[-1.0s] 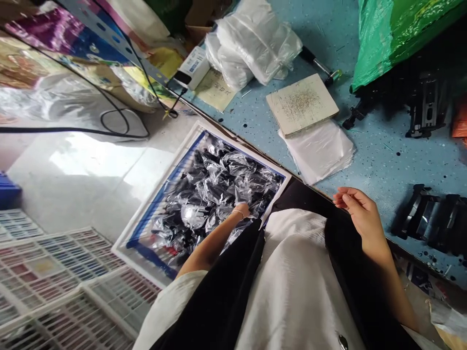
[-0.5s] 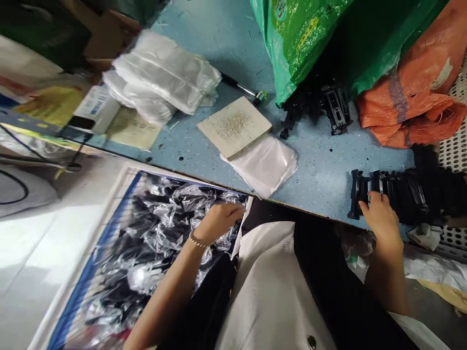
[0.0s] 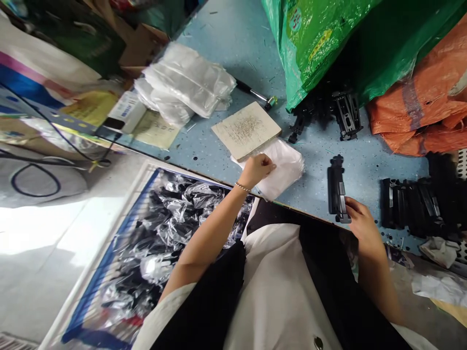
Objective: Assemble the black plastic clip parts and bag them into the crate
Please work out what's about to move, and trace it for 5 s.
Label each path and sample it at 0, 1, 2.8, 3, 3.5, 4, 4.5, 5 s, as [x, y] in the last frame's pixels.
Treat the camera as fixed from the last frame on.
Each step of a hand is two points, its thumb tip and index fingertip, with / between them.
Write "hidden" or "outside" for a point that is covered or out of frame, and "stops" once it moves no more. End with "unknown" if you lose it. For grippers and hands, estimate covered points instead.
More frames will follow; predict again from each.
black plastic clip assembly: [338, 190] [264, 177] hidden hidden hidden hidden hidden hidden
black plastic clip: [347, 115] [347, 115] hidden hidden [350, 108] [351, 170] [346, 189] [357, 179]
left hand: [273, 169]/[271, 168] [277, 208]/[288, 196] unknown

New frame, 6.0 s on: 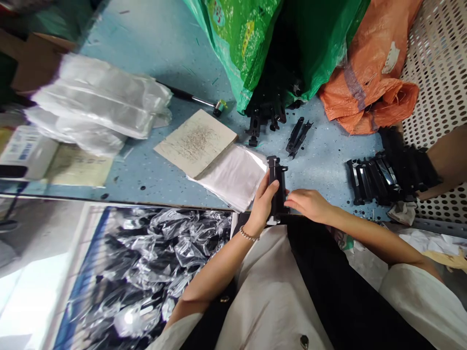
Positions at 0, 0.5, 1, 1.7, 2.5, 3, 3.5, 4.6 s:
black plastic clip: [277, 189] [290, 186] [298, 189] [298, 189] [298, 189] [298, 189] hidden hidden
black plastic clip: [298, 137] [300, 136] [307, 137] [286, 184] [288, 188] [296, 193] [296, 193] hidden
black plastic clip: hidden hidden hidden [276, 107] [275, 111] [275, 134] [275, 169] [283, 186]
left hand: [277, 179]/[276, 167] [282, 173]/[280, 158] [303, 129]/[304, 138] [288, 166]/[293, 178] [283, 176]/[276, 165] unknown
right hand: [285, 196]/[292, 202] [301, 133]/[307, 123] [310, 142]/[307, 131] [293, 163]/[296, 157] [274, 108]/[283, 102] [305, 157]/[298, 159] [288, 185]/[291, 175] [280, 119]/[279, 103]

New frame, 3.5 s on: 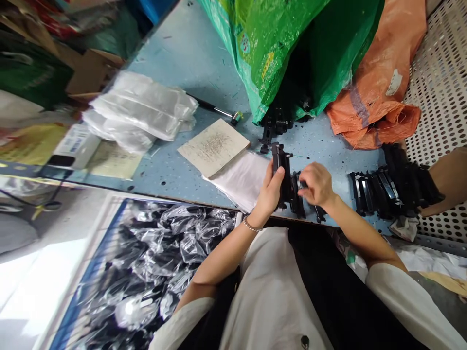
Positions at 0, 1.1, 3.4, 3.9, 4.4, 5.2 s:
black plastic clip: [282, 175] [287, 191] hidden hidden hidden hidden
black plastic clip: hidden [285, 116] [270, 168] [270, 170] [265, 170] [277, 173]
right hand: [292, 190]/[295, 182] [289, 131]/[289, 118] [280, 191]/[289, 211] [280, 193]/[283, 205] [276, 183]/[281, 193] [299, 175]/[296, 180]

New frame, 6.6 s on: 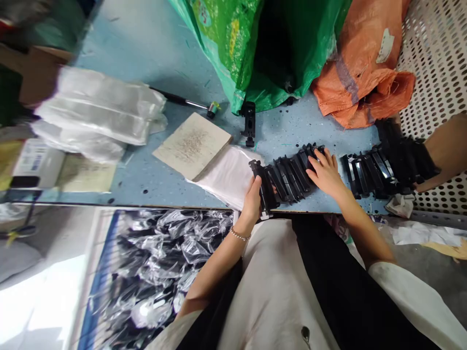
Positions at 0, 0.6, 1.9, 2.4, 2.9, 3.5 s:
black plastic clip: [263, 188] [282, 167] [243, 183] [193, 275] [201, 283] hidden
clear plastic bag: [230, 177] [237, 169] [235, 174] [187, 269] [199, 284] hidden
black plastic clip assembly: hidden [267, 184] [267, 184] [267, 184] [274, 193] [266, 178]
clear plastic bag: hidden hidden hidden [229, 179] [229, 179] [239, 175]
left hand: [258, 174]/[266, 176] [245, 186]/[246, 184] [235, 202]/[239, 179] [208, 275]/[208, 273] [197, 242]/[194, 246] [235, 174]/[232, 174]
right hand: [307, 171]/[305, 160] [285, 184]/[283, 186] [251, 189]/[250, 201] [268, 197]/[262, 190] [277, 171]/[265, 176] [275, 195]/[279, 200]

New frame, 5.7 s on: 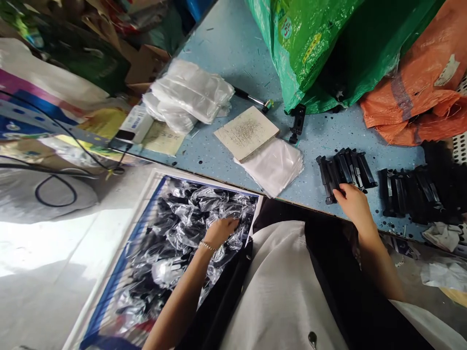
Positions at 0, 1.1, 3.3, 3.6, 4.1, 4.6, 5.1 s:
black plastic clip assembly: [329, 178] [305, 178] hidden hidden hidden hidden hidden
black plastic clip assembly: [347, 168] [347, 168] [322, 178] [320, 179] [327, 184] [294, 177] [289, 170]
clear plastic bag: hidden hidden [275, 168] [279, 164] [281, 166] [280, 167] [284, 162]
left hand: [246, 203]/[247, 204] [265, 167]/[270, 167] [242, 208]/[239, 212] [281, 172]/[282, 174] [275, 170]/[272, 166] [261, 167]/[271, 166] [274, 182]/[291, 163]
right hand: [334, 190]/[334, 190] [306, 190]/[300, 189] [328, 187]/[319, 180] [323, 189]/[330, 183] [335, 192]/[337, 187] [300, 188]/[299, 188] [291, 180]/[288, 183]

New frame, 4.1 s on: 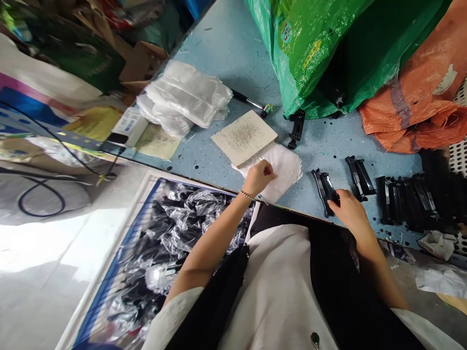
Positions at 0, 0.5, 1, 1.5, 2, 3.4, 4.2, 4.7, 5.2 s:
black plastic clip assembly: [325, 192] [293, 186] [288, 179] [219, 239] hidden hidden hidden hidden hidden
clear plastic bag: [280, 172] [279, 173] [283, 169] [207, 232] hidden hidden hidden hidden hidden
black plastic clip assembly: [360, 178] [360, 178] [360, 178] [360, 178] [358, 177] [294, 179] hidden hidden hidden
clear plastic bag: hidden hidden hidden [273, 172] [273, 172] [294, 180] hidden hidden hidden
left hand: [274, 176]/[271, 173] [260, 173]/[269, 172] [272, 190]/[290, 171] [232, 242]/[235, 238] [232, 222]/[231, 225] [287, 221]/[305, 208] unknown
right hand: [333, 200]/[336, 194] [299, 195]/[298, 196] [290, 187]/[287, 190] [318, 193]/[313, 186] [361, 187]/[363, 185] [299, 198]/[301, 199] [286, 202]/[286, 198] [288, 203]/[289, 199] [292, 124]/[303, 119]

